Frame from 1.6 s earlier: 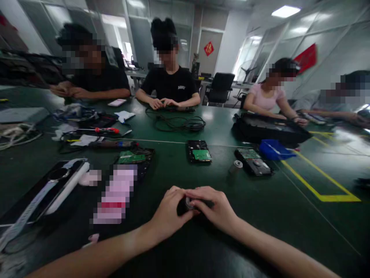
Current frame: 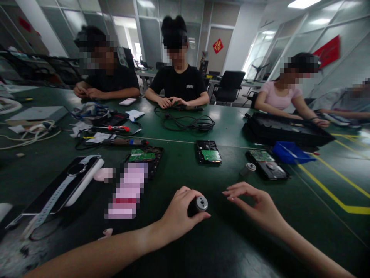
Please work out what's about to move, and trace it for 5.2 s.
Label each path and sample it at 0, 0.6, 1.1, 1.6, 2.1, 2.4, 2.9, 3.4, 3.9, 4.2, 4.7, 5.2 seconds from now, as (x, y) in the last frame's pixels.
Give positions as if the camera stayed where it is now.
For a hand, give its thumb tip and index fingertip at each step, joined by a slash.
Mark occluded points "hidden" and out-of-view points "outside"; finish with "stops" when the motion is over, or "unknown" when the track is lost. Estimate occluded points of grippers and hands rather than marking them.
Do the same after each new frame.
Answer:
left hand: (208, 216)/(203, 201) (208, 219)/(204, 202) (206, 217)/(203, 202) (204, 215)/(203, 199) (202, 203)/(203, 195) (190, 193)/(191, 183) (178, 205)/(187, 196) (202, 201)/(205, 198) (202, 205)/(207, 198) (203, 215)/(199, 185) (202, 213)/(200, 189) (206, 215)/(200, 192)
right hand: (230, 199)/(229, 200) (243, 205)/(243, 209) (207, 200)/(209, 205) (203, 212)/(209, 200) (197, 216)/(196, 198) (201, 212)/(202, 198) (200, 212)/(201, 198) (196, 218)/(196, 199) (198, 218)/(197, 197) (214, 215)/(206, 195) (201, 205)/(204, 199) (247, 208)/(255, 214)

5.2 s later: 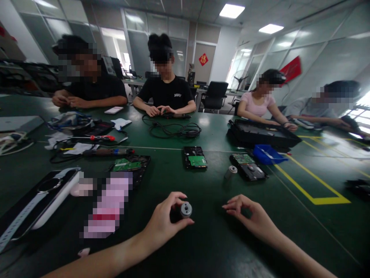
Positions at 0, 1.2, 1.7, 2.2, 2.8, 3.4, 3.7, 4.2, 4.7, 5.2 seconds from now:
left hand: (192, 221)/(186, 199) (191, 222)/(187, 202) (190, 220)/(187, 201) (192, 223)/(187, 201) (193, 222)/(188, 206) stops
right hand: (230, 209)/(237, 215) (189, 209)/(199, 215) (185, 211)/(183, 205) (223, 215)/(220, 212) (193, 211)/(190, 208) (186, 206)/(182, 206) (187, 209)/(184, 207) (189, 206)/(185, 202) (221, 207)/(217, 205) (227, 225)/(221, 209)

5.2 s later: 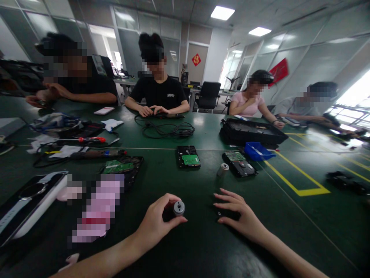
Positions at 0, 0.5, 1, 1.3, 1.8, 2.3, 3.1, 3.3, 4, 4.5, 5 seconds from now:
right hand: (219, 220)/(214, 205) (188, 207)/(190, 205) (186, 195)/(191, 191) (179, 208)/(183, 203) (217, 204)/(222, 207) (220, 211)/(226, 218) (188, 197)/(193, 198) (182, 208)/(186, 201) (220, 211)/(227, 216) (210, 208)/(218, 213) (179, 207)/(185, 210)

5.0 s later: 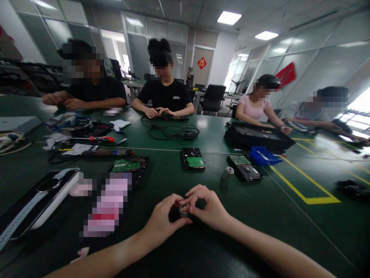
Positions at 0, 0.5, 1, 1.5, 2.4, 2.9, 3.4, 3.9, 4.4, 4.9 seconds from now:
right hand: (184, 209)/(191, 211) (187, 209)/(192, 200) (218, 201)/(228, 201) (229, 220)/(238, 225) (195, 193)/(202, 196) (188, 204)/(185, 203) (226, 217)/(223, 215) (216, 216)/(216, 212) (182, 212)/(182, 207) (186, 210)/(185, 202)

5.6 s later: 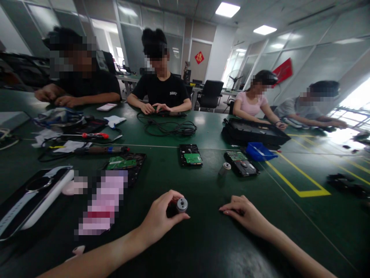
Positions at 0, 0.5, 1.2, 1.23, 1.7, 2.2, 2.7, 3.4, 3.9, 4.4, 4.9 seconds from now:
left hand: (188, 217)/(183, 202) (188, 217)/(184, 201) (187, 216)/(183, 203) (187, 216)/(183, 203) (188, 216)/(184, 203) (188, 217)/(184, 202) (188, 216)/(184, 201) (179, 215)/(176, 188) (176, 204)/(179, 197) (180, 196)/(175, 193) (176, 195)/(171, 195)
right hand: (225, 212)/(220, 210) (219, 210)/(219, 206) (182, 202)/(182, 197) (184, 198)/(184, 193) (180, 205)/(179, 203) (224, 209)/(221, 209) (214, 205)/(210, 203) (182, 215)/(182, 188) (181, 217)/(178, 199) (181, 219)/(179, 201) (181, 217)/(181, 201)

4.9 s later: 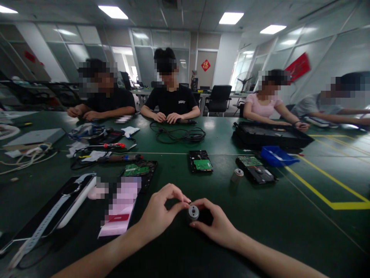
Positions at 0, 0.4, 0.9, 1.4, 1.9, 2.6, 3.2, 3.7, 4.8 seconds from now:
left hand: (186, 202)/(181, 202) (164, 215)/(164, 210) (191, 208)/(188, 202) (198, 208)/(196, 206) (197, 220)/(193, 196) (197, 219)/(196, 209) (197, 218)/(196, 208) (196, 219)/(197, 212) (196, 218)/(196, 207)
right hand: (192, 226)/(191, 209) (195, 217)/(196, 204) (195, 218)/(195, 205) (196, 222)/(194, 207) (208, 220)/(203, 198) (197, 205)/(204, 206) (235, 218)/(247, 228) (195, 209)/(210, 219) (200, 276)/(188, 271)

